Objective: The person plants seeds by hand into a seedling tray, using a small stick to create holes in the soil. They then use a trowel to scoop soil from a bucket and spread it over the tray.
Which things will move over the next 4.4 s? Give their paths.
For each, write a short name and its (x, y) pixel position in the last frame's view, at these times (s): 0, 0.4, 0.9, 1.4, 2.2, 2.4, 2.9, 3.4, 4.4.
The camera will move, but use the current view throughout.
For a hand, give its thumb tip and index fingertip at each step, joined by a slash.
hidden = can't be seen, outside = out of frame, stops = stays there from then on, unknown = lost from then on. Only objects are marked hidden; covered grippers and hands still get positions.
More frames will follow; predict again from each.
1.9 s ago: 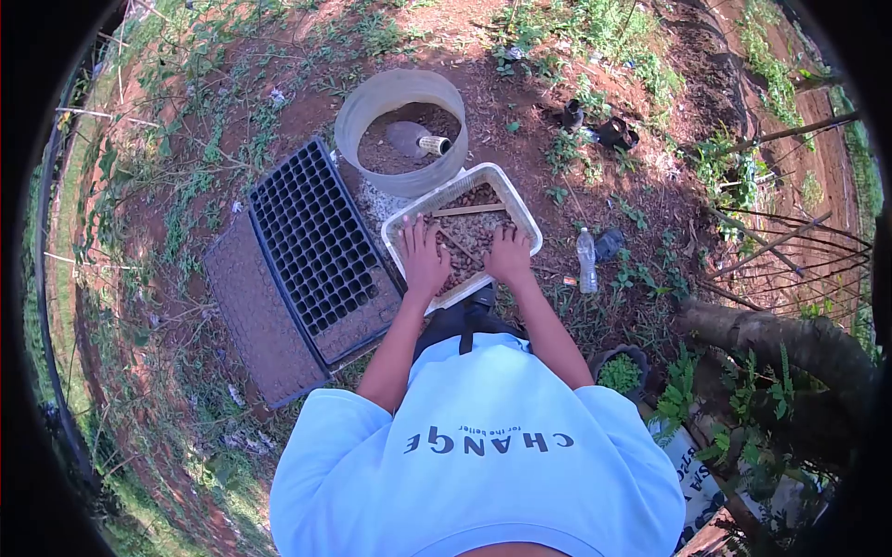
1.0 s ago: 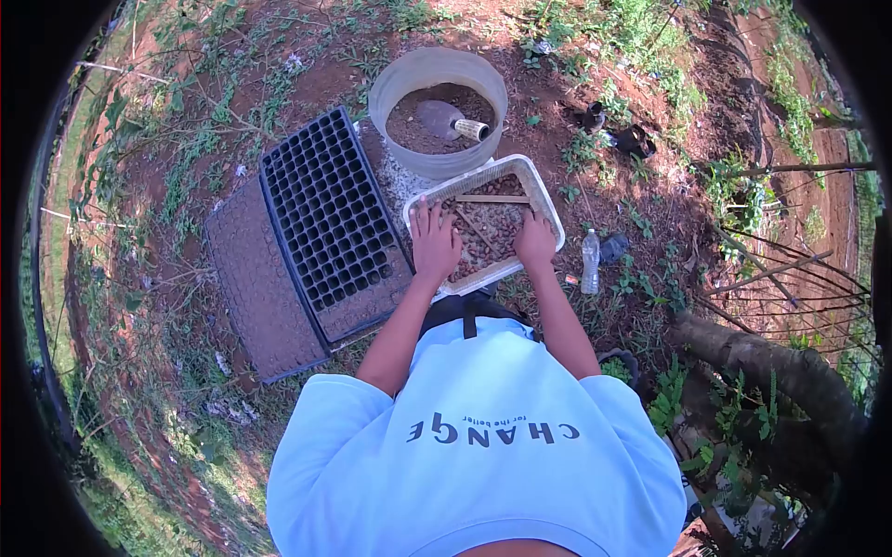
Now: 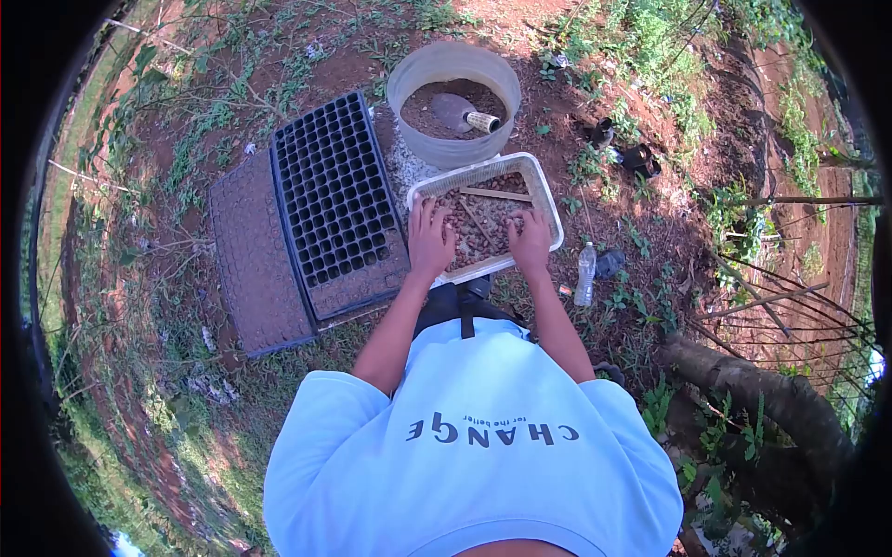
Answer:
left hand: (447, 228)/(446, 212) (426, 254)/(420, 234) (373, 256)/(363, 239) (379, 255)/(369, 233) stops
right hand: (510, 223)/(514, 216) (471, 246)/(474, 238) (415, 244)/(415, 236) (398, 236)/(397, 228) (401, 242)/(395, 229) stops

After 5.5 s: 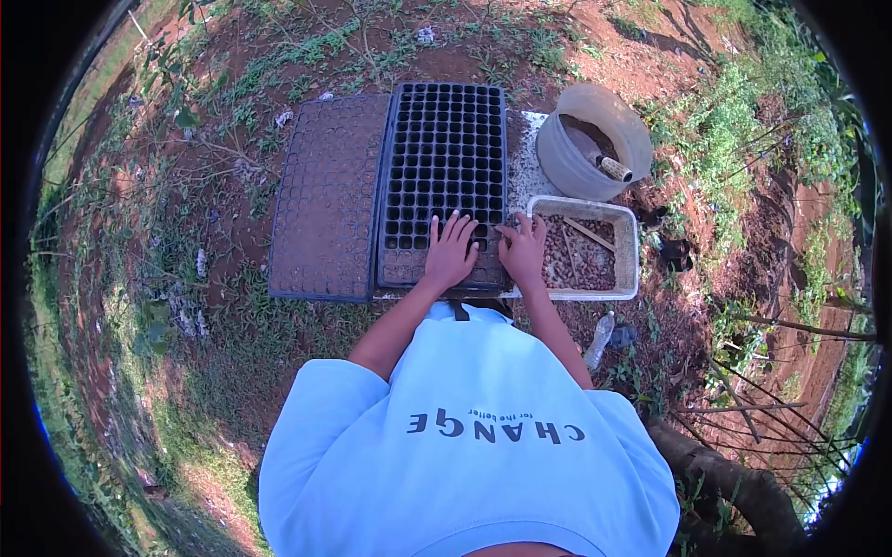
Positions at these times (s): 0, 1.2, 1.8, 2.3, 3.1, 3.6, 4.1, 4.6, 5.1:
right hand: (505, 239)/(502, 227) (502, 237)/(502, 229) (500, 228)/(505, 225) (499, 230)/(503, 226) (507, 238)/(503, 228) (507, 243)/(500, 230) (506, 243)/(502, 228) (539, 249)/(541, 231) (570, 264)/(573, 252)

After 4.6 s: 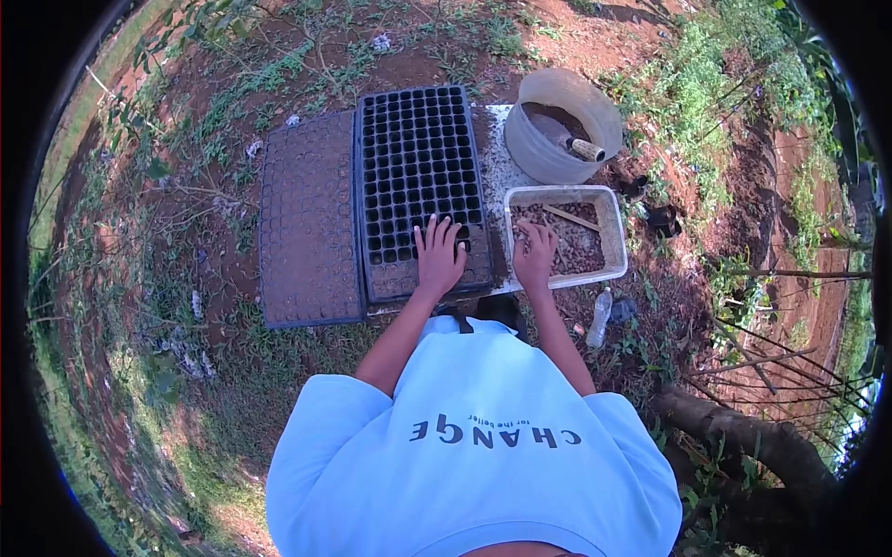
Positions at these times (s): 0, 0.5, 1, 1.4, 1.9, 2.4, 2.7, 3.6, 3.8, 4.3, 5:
small thin wooden stick: (548, 227) (548, 227) (548, 227) (534, 225) (473, 237) (469, 236) (476, 227) (478, 239) (484, 240) (483, 240) (530, 229)
left hand: (460, 246)/(456, 225) (528, 242)/(524, 220) (539, 216)/(532, 200) (491, 222)/(489, 205) (459, 241)/(456, 229) (452, 250)/(443, 227) (452, 251)/(443, 227) unknown
right hand: (522, 241)/(521, 224) (556, 250)/(557, 239) (556, 243)/(558, 231) (536, 237)/(538, 222) (486, 250)/(483, 236) (485, 247)/(480, 237) (486, 242)/(485, 231) (485, 258)/(481, 243) (490, 263)/(487, 246) (490, 261)/(487, 244) (529, 242)/(540, 223)

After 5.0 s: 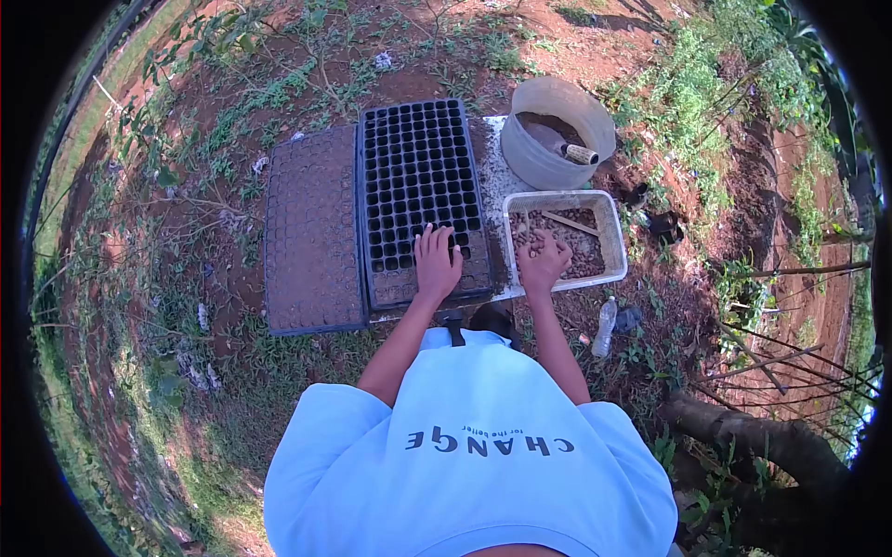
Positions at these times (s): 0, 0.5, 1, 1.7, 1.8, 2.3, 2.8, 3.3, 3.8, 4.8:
metal trowel with pale handle: (560, 148) (560, 148) (560, 148) (552, 144) (561, 138) (575, 130) (560, 155) (549, 162) (565, 134) (577, 135)
left hand: (455, 248)/(448, 228) (484, 240)/(487, 229) (515, 189)/(516, 177) (523, 114)/(509, 86) stops
right hand: (527, 247)/(538, 228) (532, 247)/(539, 235) (570, 221)/(570, 212) (561, 158)/(566, 154) (571, 150)/(573, 148) (579, 140)/(579, 144) (564, 152)/(565, 150) (556, 169)/(559, 161) (579, 148)/(576, 139) (590, 154)/(590, 141)

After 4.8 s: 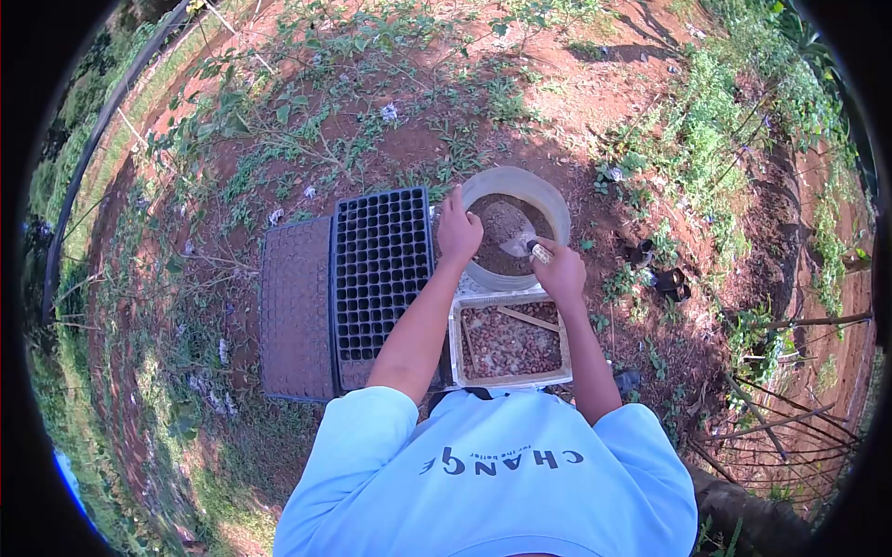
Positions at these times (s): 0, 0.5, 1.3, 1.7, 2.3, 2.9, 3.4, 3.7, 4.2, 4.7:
metal trowel with pale handle: (521, 240) (523, 242) (523, 241) (529, 245) (525, 250) (503, 262) (443, 351) (434, 375) (426, 373) (428, 370)
left hand: (468, 215)/(456, 185) (468, 215)/(455, 185) (470, 213)/(454, 184) (470, 214)/(455, 185) (470, 214)/(455, 185) (402, 277)/(391, 262) (384, 366)/(378, 347) (401, 377)/(391, 350) (404, 367)/(393, 339) (399, 362)/(394, 343)
right hand: (535, 260)/(540, 241) (536, 258)/(544, 242) (534, 262)/(541, 243) (541, 267)/(541, 247) (540, 269)/(546, 253) (524, 290)/(530, 268) (460, 380)/(471, 361) (444, 403)/(454, 385) (430, 400)/(434, 384) (439, 399)/(449, 384)

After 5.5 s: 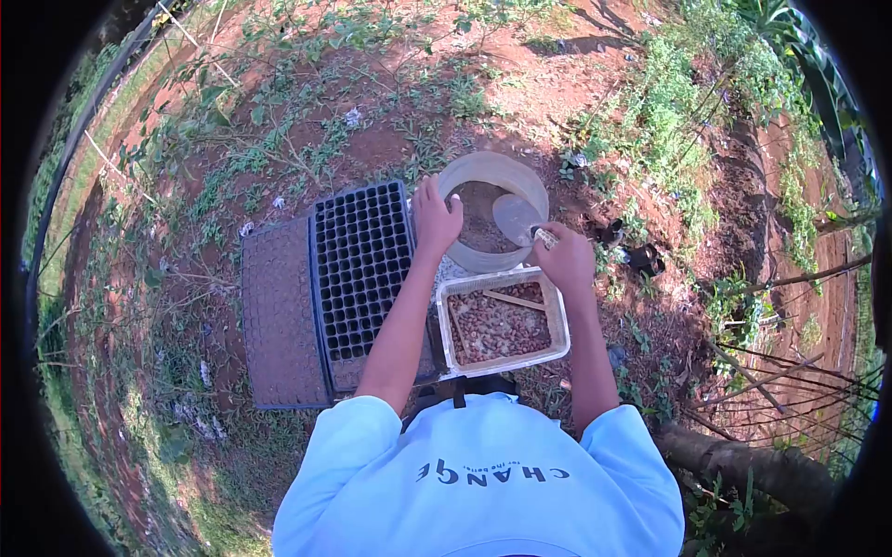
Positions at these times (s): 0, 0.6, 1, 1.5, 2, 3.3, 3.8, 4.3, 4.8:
metal trowel with pale handle: (524, 227) (502, 222) (497, 211) (499, 214) (507, 232) (432, 372) (426, 364) (414, 365) (411, 342)
left hand: (453, 198)/(438, 177) (460, 206)/(439, 179) (460, 210)/(442, 185) (457, 207)/(441, 187) (443, 243)/(426, 224) (385, 369)/(375, 347) stops
right hand: (540, 236)/(547, 222) (502, 224)/(505, 217) (504, 218)/(507, 208) (516, 220)/(520, 211) (526, 252)/(530, 238) (440, 391)/(444, 375) (433, 389)/(435, 373) (420, 390)/(423, 375) (416, 368)/(419, 352)

